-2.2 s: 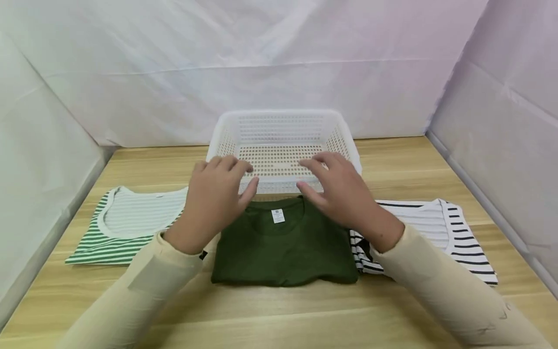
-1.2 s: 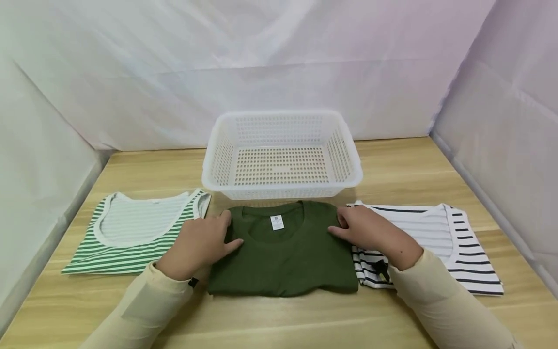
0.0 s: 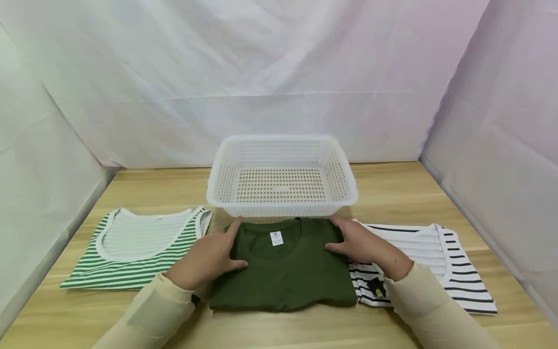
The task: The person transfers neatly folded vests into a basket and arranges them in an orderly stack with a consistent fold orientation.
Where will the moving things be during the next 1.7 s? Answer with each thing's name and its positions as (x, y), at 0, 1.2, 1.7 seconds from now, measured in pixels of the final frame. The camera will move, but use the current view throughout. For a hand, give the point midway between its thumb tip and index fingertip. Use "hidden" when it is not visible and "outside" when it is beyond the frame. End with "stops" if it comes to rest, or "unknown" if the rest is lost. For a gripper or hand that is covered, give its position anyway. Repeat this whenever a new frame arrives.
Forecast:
left hand: (242, 243) (249, 252) (245, 251)
right hand: (323, 231) (323, 249) (329, 248)

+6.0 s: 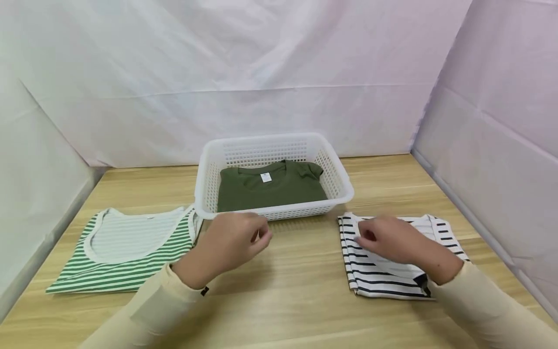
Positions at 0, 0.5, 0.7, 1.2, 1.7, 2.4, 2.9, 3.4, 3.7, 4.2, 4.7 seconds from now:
black-and-white striped vest: (403, 266) (393, 255) (370, 258) (330, 265) (298, 265) (298, 272) stops
left hand: (263, 235) (268, 263) (265, 267) (255, 267) (234, 262) (237, 275) (237, 276) (235, 259) (241, 257) (243, 261) (246, 252)
right hand: (362, 242) (340, 268) (322, 279) (288, 300) (255, 305) (337, 226) (333, 227) (333, 227) (331, 228) (329, 233) (327, 238)

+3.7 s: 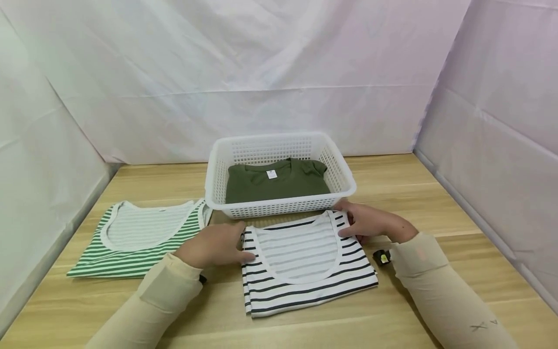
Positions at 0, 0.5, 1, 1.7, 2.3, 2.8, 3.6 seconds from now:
black-and-white striped vest: (305, 263) (305, 265) (302, 263) (300, 263) (300, 268) (298, 267) (297, 240)
left hand: (248, 248) (249, 251) (253, 243) (244, 257) (242, 261) (246, 259) (246, 235)
right hand: (335, 223) (332, 226) (330, 231) (331, 240) (336, 248) (328, 244) (341, 219)

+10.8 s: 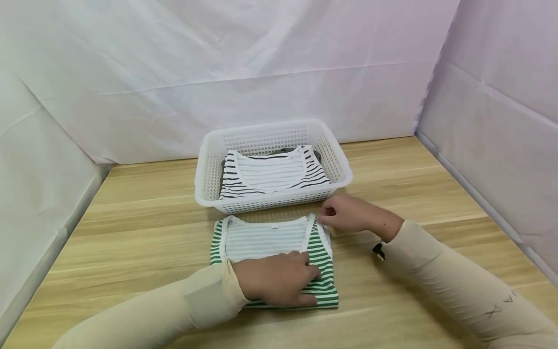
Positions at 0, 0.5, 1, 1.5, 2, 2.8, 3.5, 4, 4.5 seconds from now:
green-and-white striped vest: (273, 260) (284, 259) (289, 258) (288, 258) (289, 261) stops
left hand: (318, 294) (330, 295) (334, 294) (332, 296) (288, 248) (237, 236) (239, 240) (239, 248) (239, 251)
right hand: (324, 223) (332, 220) (333, 223) (333, 224) (335, 224) (330, 220) (328, 225) (325, 227) (322, 229)

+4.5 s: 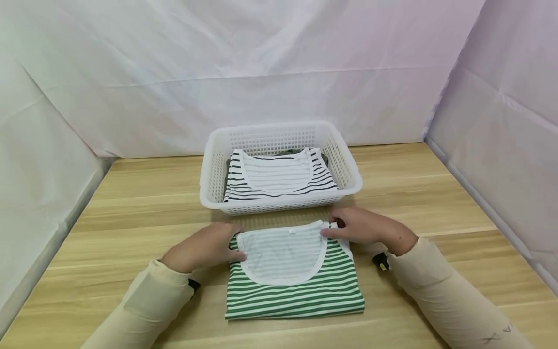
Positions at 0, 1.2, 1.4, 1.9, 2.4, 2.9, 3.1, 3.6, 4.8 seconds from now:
green-and-white striped vest: (293, 270) (296, 270) (296, 274) (296, 279) (296, 280) (294, 279) (292, 276) (287, 268) (282, 241)
left hand: (243, 255) (252, 250) (249, 258) (244, 263) (247, 265) (246, 259) (242, 257) (238, 250) (236, 220)
right hand: (329, 235) (328, 236) (328, 240) (329, 248) (330, 251) (330, 248) (329, 247) (329, 242) (327, 218)

